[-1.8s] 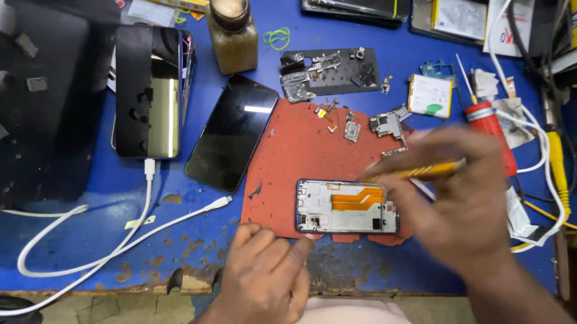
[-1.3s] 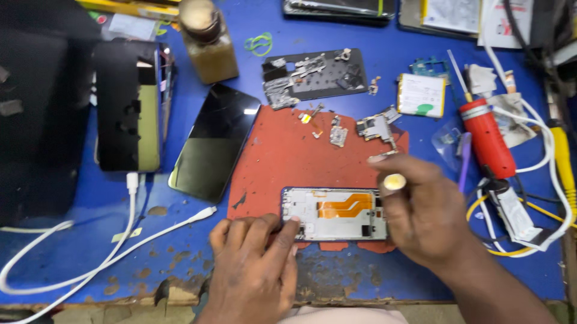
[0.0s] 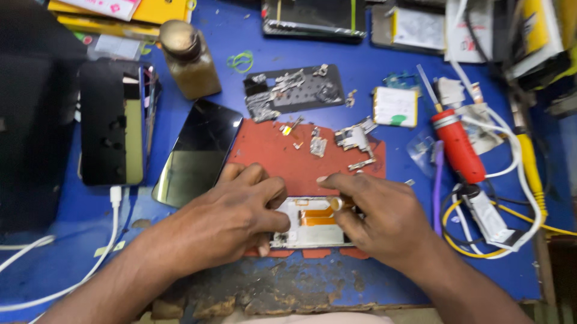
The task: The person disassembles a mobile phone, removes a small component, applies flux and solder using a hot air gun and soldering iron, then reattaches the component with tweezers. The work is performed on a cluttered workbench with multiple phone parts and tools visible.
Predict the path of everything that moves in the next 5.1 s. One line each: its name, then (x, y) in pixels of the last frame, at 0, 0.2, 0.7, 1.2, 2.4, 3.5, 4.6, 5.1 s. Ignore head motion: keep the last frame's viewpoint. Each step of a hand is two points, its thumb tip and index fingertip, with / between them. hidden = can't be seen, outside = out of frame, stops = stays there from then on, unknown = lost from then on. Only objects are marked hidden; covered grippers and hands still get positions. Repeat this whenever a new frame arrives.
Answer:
gold precision screwdriver: (341, 204) (341, 205) (344, 206) (342, 210) (344, 208) (344, 210) (368, 200) (334, 236)
left hand: (263, 252)/(280, 235) (261, 253)/(274, 234) (268, 253)/(275, 239) (264, 255)/(283, 237) (266, 252)/(279, 237) (270, 249)/(283, 236) (267, 244)/(282, 226) (265, 233)/(272, 195)
right hand: (343, 202)/(329, 180) (343, 204)/(328, 179) (336, 203)/(328, 180) (336, 207)/(327, 183) (338, 206)/(327, 178) (334, 206)/(326, 180) (343, 201)/(346, 181) (323, 245)/(329, 219)

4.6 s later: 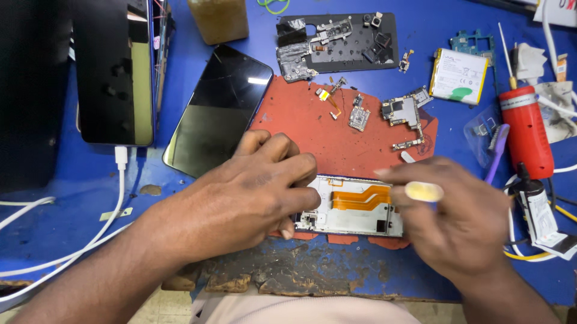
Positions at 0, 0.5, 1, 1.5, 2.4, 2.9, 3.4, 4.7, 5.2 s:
gold precision screwdriver: (418, 193) (374, 230) (329, 220) (319, 229) (354, 216) hidden hidden (526, 123) (394, 154)
left hand: (290, 226)/(309, 209) (288, 214)/(302, 173) (291, 212)/(298, 173) (296, 218)/(301, 177) (290, 218)/(302, 168) (292, 216)/(304, 162) (291, 218)/(301, 164) (287, 176)/(287, 158) (303, 115)/(306, 109)
right hand: (385, 189)/(394, 167) (357, 237)/(372, 211) (343, 228)/(348, 217) (325, 251)/(328, 242) (337, 226)/(364, 202) (334, 226)/(342, 228) (331, 233)/(339, 231) (483, 124)/(501, 91) (395, 158)/(392, 145)

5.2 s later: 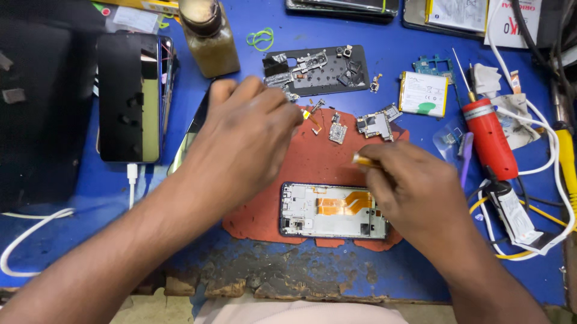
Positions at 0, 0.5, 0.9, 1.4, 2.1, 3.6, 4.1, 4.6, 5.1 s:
gold precision screwdriver: (370, 162) (346, 171) (348, 174) hidden hidden hidden (355, 176) stops
small metal phone component: (317, 106) (324, 131) (330, 153) (338, 182) (346, 175) (325, 168) (311, 157) (316, 158) (276, 135)
red electric tool with thin metal rod: (490, 138) (490, 138) (490, 138) (490, 138) (490, 138) (490, 138) (488, 128) (526, 107) (391, 166)
left hand: (286, 131)/(289, 125) (308, 115)/(309, 108) (323, 104)/(323, 88) (322, 189)/(318, 183) (327, 178)/(328, 176) (314, 171)/(320, 165) (301, 152)/(310, 132) (308, 156)/(316, 122) (284, 139)/(277, 91)
right hand: (371, 166)/(367, 154) (350, 181)/(354, 171) (356, 171)/(362, 154) (355, 189)/(348, 171) (362, 180)/(358, 165) (341, 190)/(331, 172) (466, 119)/(492, 92) (494, 107)/(540, 82) (370, 174)/(392, 140)

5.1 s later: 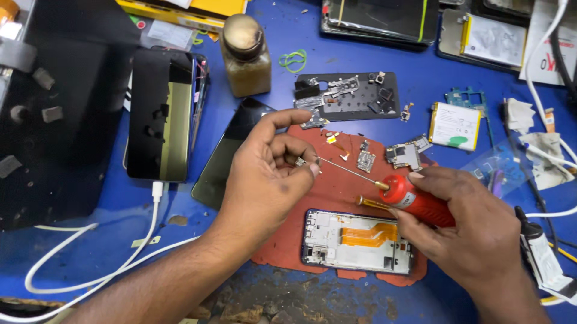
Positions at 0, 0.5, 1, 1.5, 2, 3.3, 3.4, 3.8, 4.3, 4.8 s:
small metal phone component: (302, 162) (296, 163) (295, 162) (287, 162) (288, 167) hidden hidden (294, 159) stops
red electric tool with thin metal rod: (417, 201) (410, 202) (411, 202) (408, 207) (387, 217) (397, 215) (406, 210) (414, 200) (407, 202) (407, 199)
left hand: (312, 169)/(308, 119) (306, 167)/(293, 115) (307, 169)/(293, 114) (302, 166)/(279, 107) (301, 169)/(271, 113) (295, 159)/(261, 110) (298, 157)/(269, 110) (307, 161)/(287, 113) (308, 164)/(288, 113) (305, 164)/(283, 112)
right hand: (395, 209)/(422, 178) (391, 210)/(415, 180) (391, 212)/(416, 182) (385, 217)/(413, 185) (366, 227)/(395, 194) (373, 224)/(403, 192) (381, 218)/(413, 186) (390, 209)/(420, 176) (388, 211)/(413, 180) (388, 209)/(414, 178)

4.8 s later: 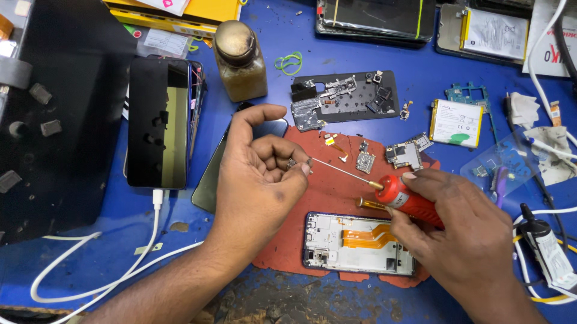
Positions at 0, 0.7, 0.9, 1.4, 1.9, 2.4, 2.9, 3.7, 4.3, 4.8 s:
small metal phone component: (293, 163) (294, 165) (293, 164) (292, 163) (292, 165) (291, 163) (306, 165) (306, 166) (306, 166) (297, 163)

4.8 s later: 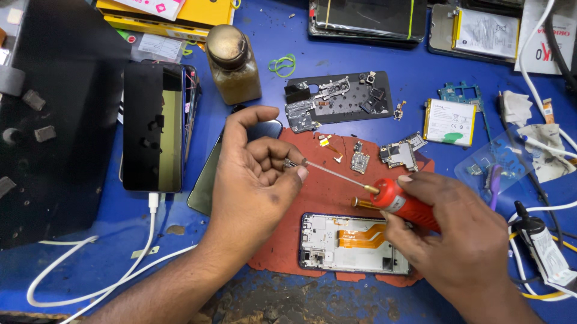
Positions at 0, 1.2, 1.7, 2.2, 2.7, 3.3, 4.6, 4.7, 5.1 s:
small metal phone component: (290, 164) (286, 170) (283, 170) (283, 170) (287, 161) hidden hidden hidden (305, 171)
red electric tool with thin metal rod: (406, 204) (393, 209) (394, 207) (393, 206) (412, 201) (393, 209) (399, 207) (405, 206) (452, 186)
left hand: (301, 170)/(275, 117) (292, 172)/(272, 119) (298, 178)/(271, 121) (298, 178)/(271, 121) (303, 166)/(289, 122) (298, 165)/(270, 117) (299, 173)/(272, 120) (297, 171)/(273, 121) (300, 166)/(302, 147)
right hand: (387, 212)/(412, 183) (382, 214)/(402, 186) (382, 216)/(402, 186) (382, 216)/(401, 187) (389, 207)/(419, 177) (374, 219)/(400, 189) (379, 216)/(406, 187) (382, 213)/(412, 184) (426, 194)/(461, 162)

